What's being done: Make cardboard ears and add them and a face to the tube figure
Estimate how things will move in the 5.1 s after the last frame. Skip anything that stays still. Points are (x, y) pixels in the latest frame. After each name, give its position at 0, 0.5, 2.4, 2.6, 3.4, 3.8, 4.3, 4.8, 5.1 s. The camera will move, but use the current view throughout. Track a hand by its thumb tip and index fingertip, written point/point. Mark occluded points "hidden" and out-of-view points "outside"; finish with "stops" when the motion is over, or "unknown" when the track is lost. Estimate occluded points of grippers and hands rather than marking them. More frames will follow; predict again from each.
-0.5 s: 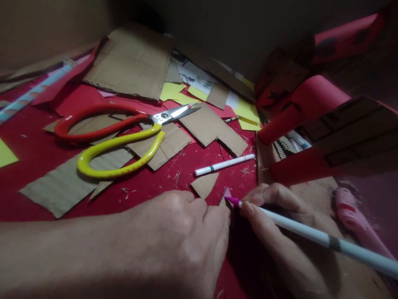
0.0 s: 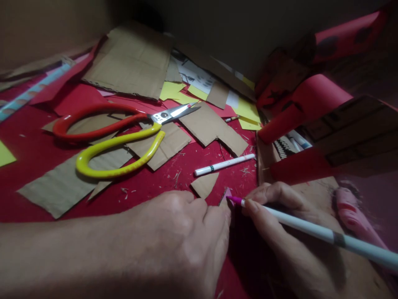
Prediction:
white marker with pink tip: (316, 232) (315, 236) (317, 236) (315, 239) (325, 249) (316, 254) (315, 252) (314, 250) (315, 249)
left hand: (214, 238)/(216, 239) (223, 240)/(225, 231) (221, 248)/(222, 231) (224, 255)/(229, 231) (209, 247)/(230, 227) (208, 252)/(223, 237) (208, 268)/(223, 239) (206, 275)/(221, 240) (203, 287)/(221, 244)
right hand: (247, 199)/(251, 217) (244, 204)/(244, 218) (250, 205)/(248, 217) (249, 207)/(247, 217) (249, 208)/(253, 224) (245, 212)/(249, 228) (244, 212)/(248, 230) (243, 215)/(248, 229) (242, 216)/(246, 230)

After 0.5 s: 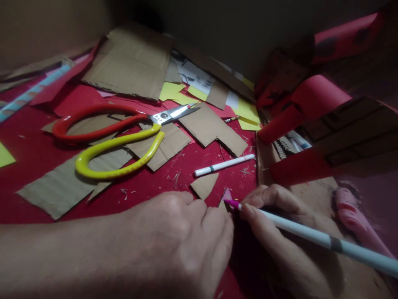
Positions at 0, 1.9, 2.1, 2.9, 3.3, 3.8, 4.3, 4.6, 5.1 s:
white marker with pink tip: (314, 237) (316, 237) (314, 239) (324, 249) (315, 254) (314, 252) (313, 251) (314, 249) (312, 247)
left hand: (223, 241)/(224, 232) (220, 248)/(222, 232) (223, 255)/(228, 231) (208, 248)/(229, 228) (208, 253)/(223, 238) (208, 268)/(223, 240) (205, 275)/(220, 241) (202, 288)/(220, 244) (199, 285)/(222, 243)
right hand: (243, 204)/(243, 218) (249, 205)/(247, 217) (248, 208)/(246, 217) (248, 208)/(252, 225) (244, 212)/(248, 228) (243, 212)/(248, 230) (242, 215)/(247, 230) (241, 216)/(246, 230) (239, 220)/(243, 231)

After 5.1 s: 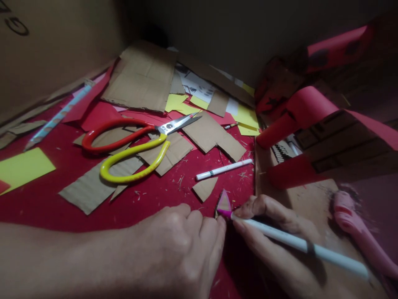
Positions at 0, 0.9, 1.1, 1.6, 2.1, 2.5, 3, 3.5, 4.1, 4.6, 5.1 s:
white marker with pink tip: (295, 243) (316, 234) (317, 238) (309, 241) (299, 240) (292, 240) (293, 243) (292, 243) (291, 237) stops
left hand: (200, 273)/(221, 239) (215, 244)/(226, 224) (214, 205)/(217, 207) (213, 194)/(222, 201) (211, 192)/(224, 202) (210, 191)/(225, 203) (212, 193)/(225, 203) stops
right hand: (234, 219)/(238, 229) (247, 205)/(256, 216) (244, 213)/(263, 229) (244, 213)/(252, 230) (239, 215)/(244, 227) (235, 218)/(240, 232) (234, 221)/(238, 233) (232, 220)/(237, 232) (235, 215)/(239, 227) stops

